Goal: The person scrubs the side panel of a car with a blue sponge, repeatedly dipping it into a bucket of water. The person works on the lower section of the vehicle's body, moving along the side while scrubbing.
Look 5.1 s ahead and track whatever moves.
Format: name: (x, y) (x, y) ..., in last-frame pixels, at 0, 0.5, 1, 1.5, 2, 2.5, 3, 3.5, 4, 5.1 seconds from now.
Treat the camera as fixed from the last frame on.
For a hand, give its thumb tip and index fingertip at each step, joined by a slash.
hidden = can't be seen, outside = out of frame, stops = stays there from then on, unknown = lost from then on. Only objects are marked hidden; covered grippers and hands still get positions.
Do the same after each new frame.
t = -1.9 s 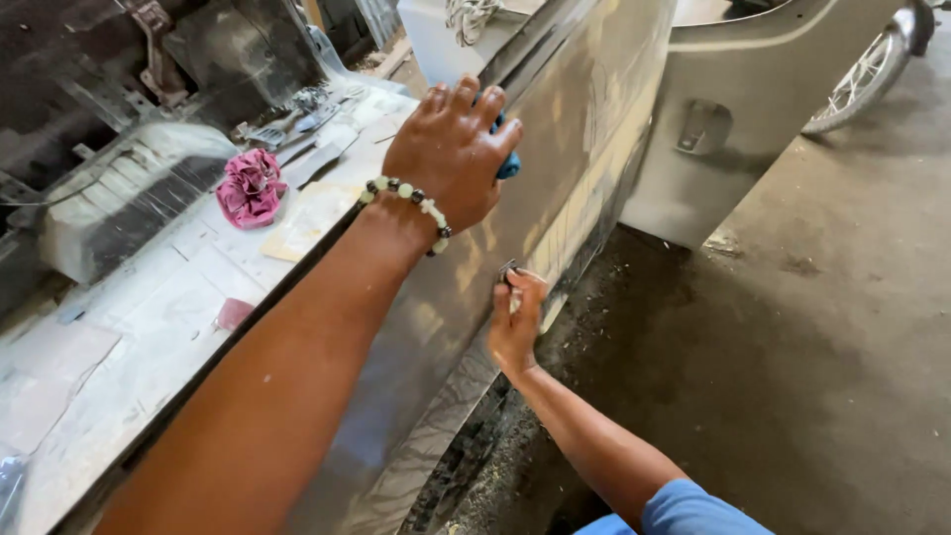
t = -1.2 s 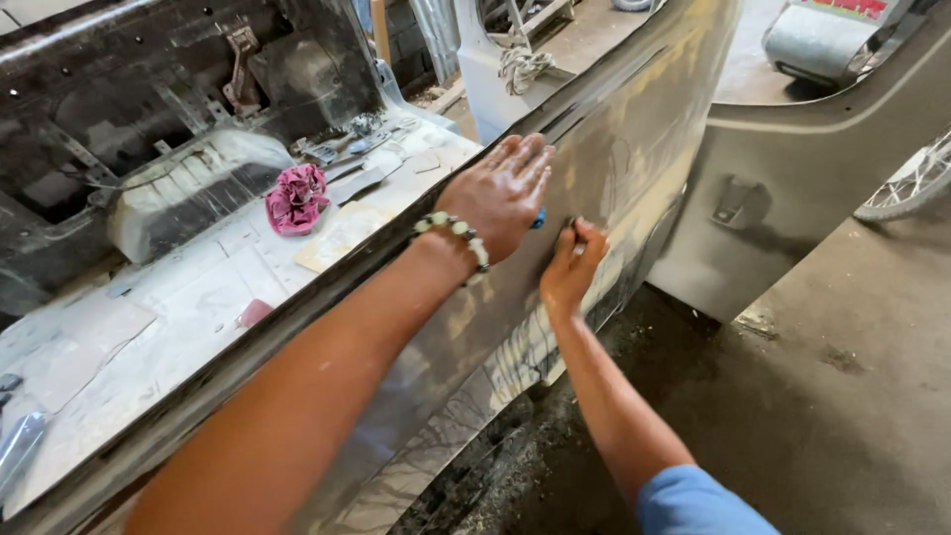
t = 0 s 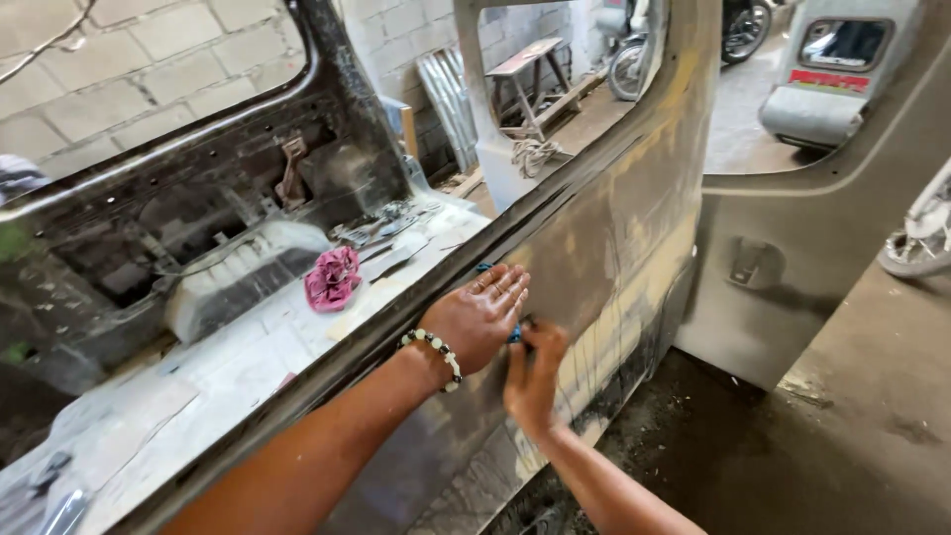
blue sponge: (514, 331) (512, 313) (511, 313) (516, 302) (510, 281) (512, 281) (512, 279) (503, 276) (508, 279) (510, 277)
small dark piece of sandpaper: (526, 333) (549, 278) (556, 249) (586, 199) (584, 199) (550, 252) (503, 296) (455, 342) (474, 343) (579, 270)
left hand: (504, 321)/(519, 287) (504, 302)/(537, 265) (503, 302)/(540, 258) (508, 304)/(537, 242) (506, 290)/(535, 230) (498, 288)/(517, 273) (498, 283)/(510, 270) stops
right hand: (534, 322)/(542, 313) (545, 271)/(557, 258) (557, 252)/(564, 244) (578, 208)/(588, 204) (574, 205)/(581, 207) (536, 262)/(542, 261) (511, 302)/(514, 303) (460, 346)/(463, 336) (487, 334)/(491, 327) (567, 282)/(573, 282)

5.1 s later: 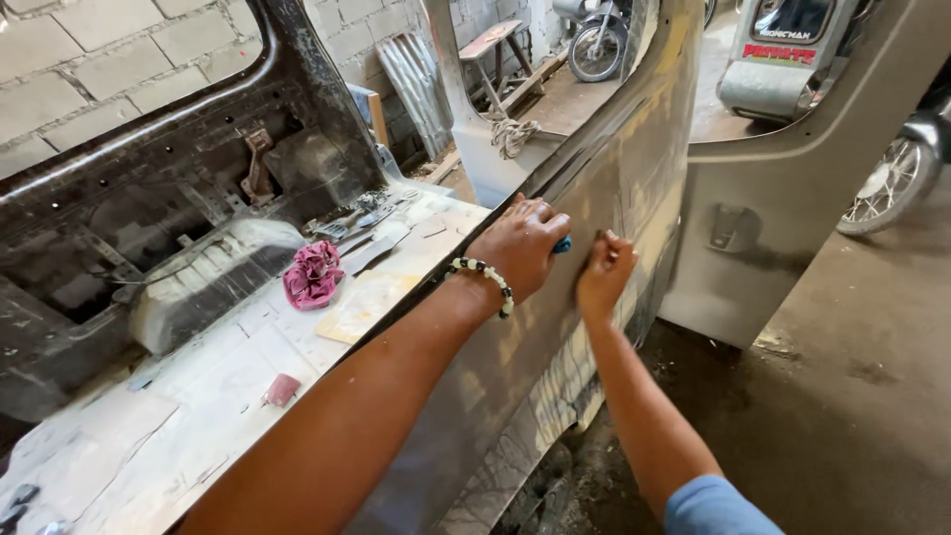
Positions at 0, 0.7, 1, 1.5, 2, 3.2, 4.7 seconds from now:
small dark piece of sandpaper: (603, 241) (554, 334) (598, 256) (608, 268) (591, 284) (573, 320) (606, 287)
left hand: (548, 248)/(557, 234) (539, 249)/(548, 233) (541, 249)/(550, 234) (545, 250)/(554, 235) (542, 247)/(552, 233) (544, 242)/(554, 227) (584, 265)/(583, 250)
right hand: (592, 254)/(598, 253) (549, 331)/(553, 324) (588, 267)/(593, 266) (594, 279)/(598, 278) (583, 293)/(589, 295) (572, 320)/(576, 320) (608, 282)/(613, 281)

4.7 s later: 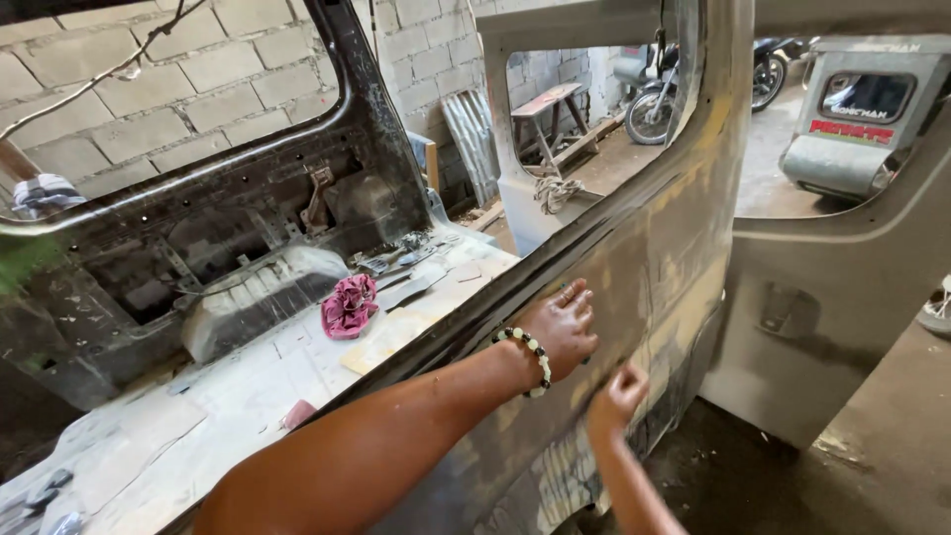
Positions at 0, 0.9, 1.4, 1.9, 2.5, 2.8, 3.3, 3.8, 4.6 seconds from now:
blue sponge: hidden (566, 299) (573, 313) (582, 330) (585, 299) (580, 283) (583, 292) (641, 311) (643, 332)
small dark piece of sandpaper: (621, 372) (588, 381) (582, 340) (611, 278) (623, 257) (623, 262) (622, 270) (655, 349) (687, 420)
left hand: (582, 354)/(585, 337) (572, 351)/(573, 337) (566, 333)/(571, 316) (572, 320)/(579, 301) (579, 305)/(581, 285) (577, 294)/(580, 270) (576, 301)/(585, 279) (639, 295)/(645, 275) (642, 317)/(643, 304)
right hand: (624, 367)/(630, 366) (598, 375)/(606, 369) (582, 333)/(587, 324) (604, 286)/(610, 280) (609, 277)/(615, 275) (598, 288)/(605, 287) (614, 287)/(620, 283) (663, 344)/(663, 337) (694, 416)/(694, 409)

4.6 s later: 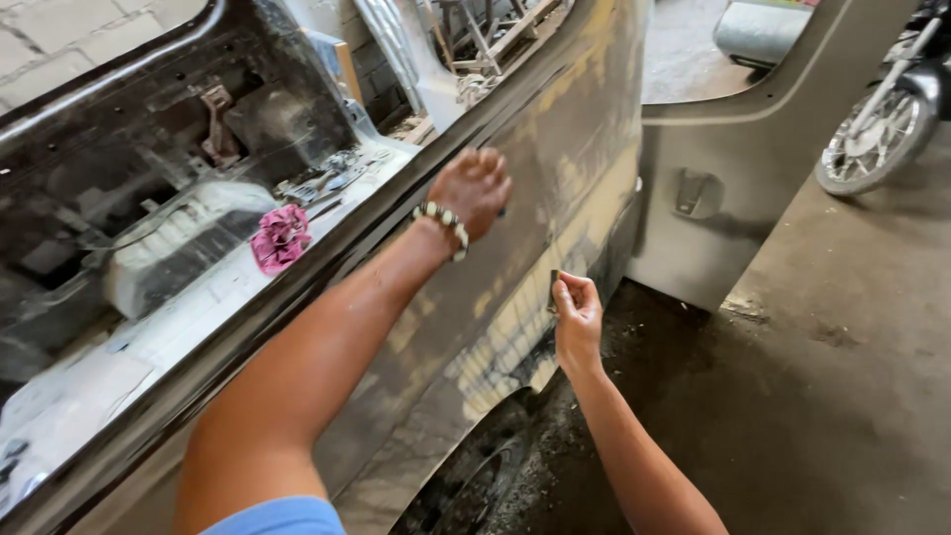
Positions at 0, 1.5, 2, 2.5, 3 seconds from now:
blue sponge: (501, 211) (546, 138) (455, 310) (310, 433) outside
small dark piece of sandpaper: (554, 288) (578, 321) (524, 337) (408, 421) outside
left hand: (498, 196)/(499, 184) (546, 188)/(549, 168) (443, 351)/(452, 322) (327, 480)/(322, 440) outside
right hand: (559, 284)/(560, 278) (574, 325)/(574, 320) (526, 336)/(523, 332) (406, 411)/(406, 410) outside

